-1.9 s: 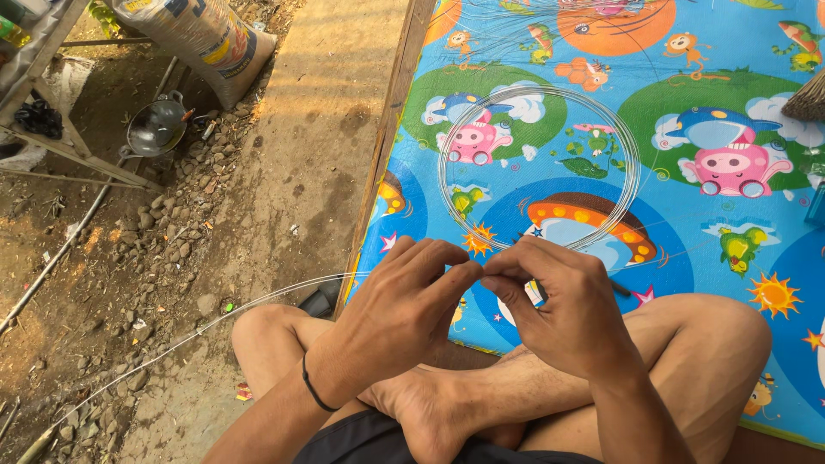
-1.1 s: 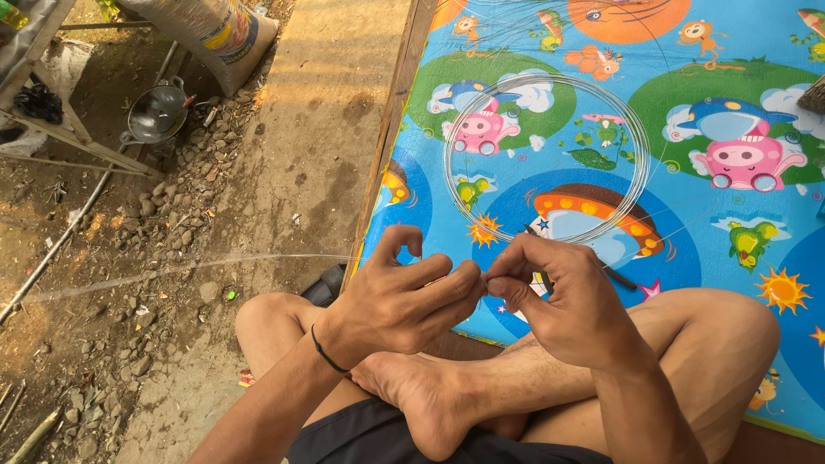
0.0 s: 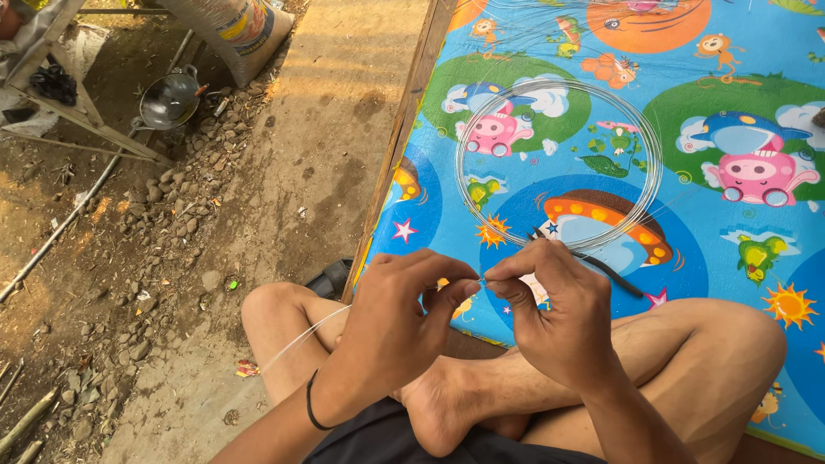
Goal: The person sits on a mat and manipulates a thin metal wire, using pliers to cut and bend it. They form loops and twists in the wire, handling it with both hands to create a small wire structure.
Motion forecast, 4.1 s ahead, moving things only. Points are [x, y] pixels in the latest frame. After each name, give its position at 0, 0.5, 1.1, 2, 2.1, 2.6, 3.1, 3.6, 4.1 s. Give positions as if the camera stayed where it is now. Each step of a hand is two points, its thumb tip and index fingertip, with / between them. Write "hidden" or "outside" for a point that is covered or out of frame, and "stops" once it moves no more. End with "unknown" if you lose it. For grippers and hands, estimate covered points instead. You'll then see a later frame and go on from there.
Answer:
thin metal wire with twisted loop: [482, 280] [478, 288] [484, 297] [500, 322] [500, 318] [496, 311] [485, 298] [479, 313] [482, 319]
left hand: [472, 289]/[473, 284] [462, 297]/[473, 289] [475, 308]/[479, 302] [482, 336]/[491, 323] [482, 334]/[488, 319] [482, 328]/[486, 311] [470, 315]/[473, 299] [467, 305]/[469, 313] [472, 342]/[475, 317]
right hand: [490, 275]/[500, 272] [492, 292]/[489, 277] [493, 297]/[499, 289] [511, 323]/[515, 308] [509, 316]/[515, 302] [501, 310]/[512, 297] [491, 305]/[501, 272] [487, 318]/[491, 302] [492, 322]/[501, 313]

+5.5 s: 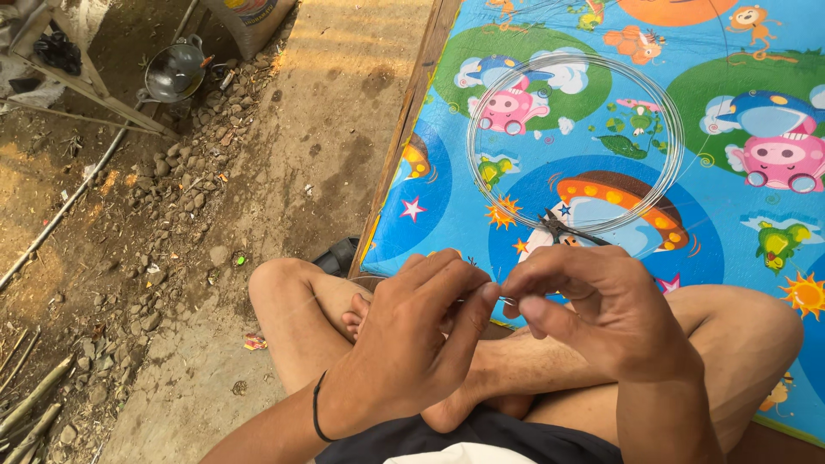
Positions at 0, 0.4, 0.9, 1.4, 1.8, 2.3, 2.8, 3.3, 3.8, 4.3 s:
thin metal wire with twisted loop: [503, 298] [505, 278] [501, 278] [509, 304] [527, 301] [516, 265] [500, 248] [491, 252] [516, 258] [526, 261]
left hand: [490, 297]/[486, 297] [499, 286]/[493, 285] [493, 284]/[490, 282] [501, 290]/[496, 308] [494, 302]/[496, 267] [496, 309]/[492, 263] [480, 274]/[477, 255] [472, 262]/[493, 257] [495, 280]/[497, 257] [506, 274]/[514, 249]
right hand: [529, 310]/[513, 291] [513, 288]/[521, 272] [509, 292]/[508, 284] [521, 312]/[523, 305] [534, 308]/[533, 291] [524, 288]/[524, 268] [512, 273]/[512, 263] [512, 261]/[502, 251] [528, 269]/[531, 251] [529, 271]/[532, 258]

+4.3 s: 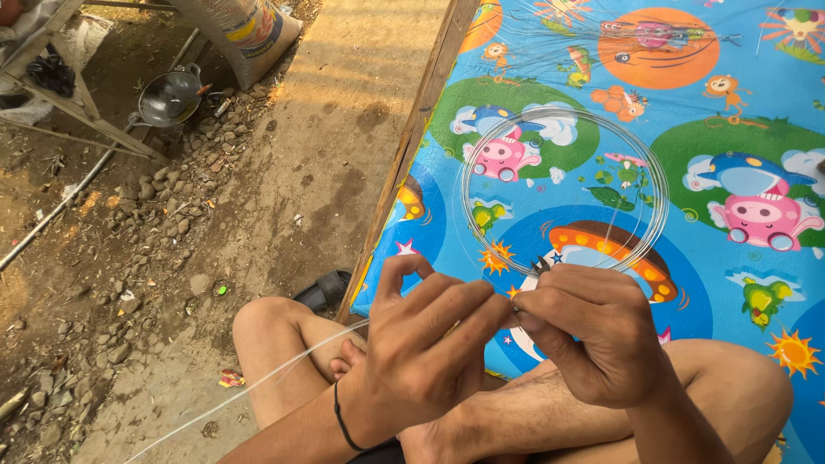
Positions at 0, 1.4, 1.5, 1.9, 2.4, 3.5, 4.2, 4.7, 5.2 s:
thin metal wire with twisted loop: [513, 307] [494, 302] [487, 288] [490, 262] [499, 295] [493, 328] [520, 336] [496, 313] [499, 302]
left hand: [495, 319]/[503, 297] [463, 325]/[480, 301] [458, 306]/[475, 291] [467, 276]/[477, 275] [483, 306]/[493, 295] [484, 327]/[483, 324] [493, 389]/[501, 346] [461, 322]/[479, 313] [481, 303]/[488, 300]
right hand: [516, 315]/[518, 303] [500, 315]/[503, 302] [496, 302]/[495, 293] [520, 274]/[503, 274] [522, 293]/[512, 284] [517, 322]/[506, 316] [539, 328]/[534, 320] [515, 314]/[504, 301] [512, 289]/[512, 299]

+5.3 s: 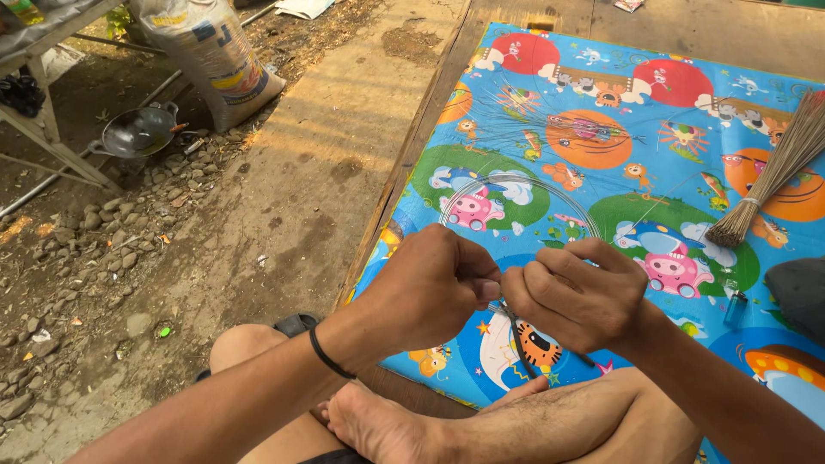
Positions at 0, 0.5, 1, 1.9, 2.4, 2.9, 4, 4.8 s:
thin metal wire with twisted loop: [500, 284] [519, 287] [541, 307] [518, 314] [509, 292] [509, 296] [521, 299] [526, 253]
left hand: [491, 292]/[491, 292] [511, 298]/[514, 297] [538, 328]/[532, 294] [489, 310]/[506, 304] [498, 295]/[501, 287] [509, 296]/[509, 303] [505, 317]/[513, 306] [503, 287]/[530, 263]
right hand: [514, 269]/[516, 278] [544, 272]/[533, 278] [539, 308]/[545, 297] [536, 311]/[527, 301] [537, 273]/[528, 281] [534, 273]/[534, 277] [524, 290]/[526, 284] [525, 265]/[524, 256]

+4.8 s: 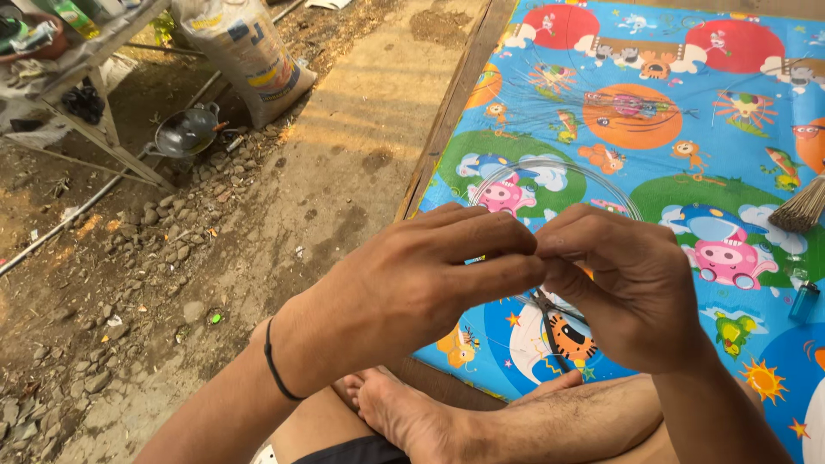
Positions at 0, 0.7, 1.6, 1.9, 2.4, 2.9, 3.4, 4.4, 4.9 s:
thin metal wire with twisted loop: [539, 255] [467, 268] [463, 262] [461, 269] [453, 284] [449, 287] [458, 281] [428, 258] [425, 253]
left hand: [513, 292]/[541, 269] [455, 254]/[460, 250] [455, 279]/[461, 253] [452, 301]/[443, 263] [447, 279]/[429, 270] [448, 282]/[422, 291] [434, 287]/[414, 270] [417, 255]/[428, 255] [408, 247]/[407, 242]
right hand: [540, 265]/[539, 257] [485, 289]/[474, 268] [482, 268]/[474, 270] [501, 271]/[470, 271] [493, 271]/[466, 273] [488, 273]/[462, 270] [491, 258]/[467, 260] [451, 268]/[441, 269] [450, 260]/[444, 265]

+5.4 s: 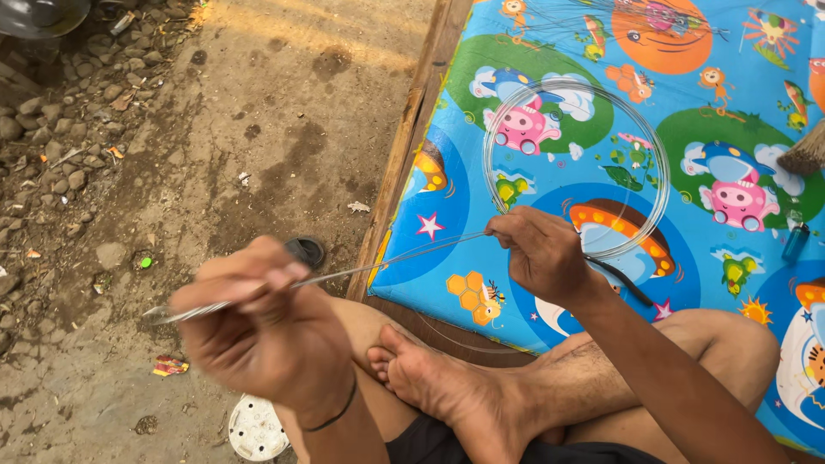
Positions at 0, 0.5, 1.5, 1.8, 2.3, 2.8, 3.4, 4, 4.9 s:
thin metal wire with twisted loop: [387, 262] [364, 258] [501, 155] [485, 137] [483, 139] [511, 169] [511, 184] [506, 192] [495, 339]
black cutting pliers: [599, 266] [599, 266] [599, 266] [599, 266] [575, 265] [576, 267] [569, 271] [555, 274] [758, 217]
left hand: [257, 289]/[261, 292] [121, 309]/[113, 305] [508, 172]/[509, 174] [496, 157]/[493, 162] [483, 161]/[480, 162] [498, 190]/[501, 188] [501, 201]/[504, 200] [493, 206]/[502, 205] [499, 348]/[499, 344]
right hand: [510, 229]/[494, 225] [526, 220]/[514, 220] [551, 205]/[560, 186] [535, 285]/[572, 246] [537, 278]/[532, 265] [522, 283]/[534, 279] [520, 285]/[530, 281] [508, 291]/[524, 291] [613, 224]/[589, 201]

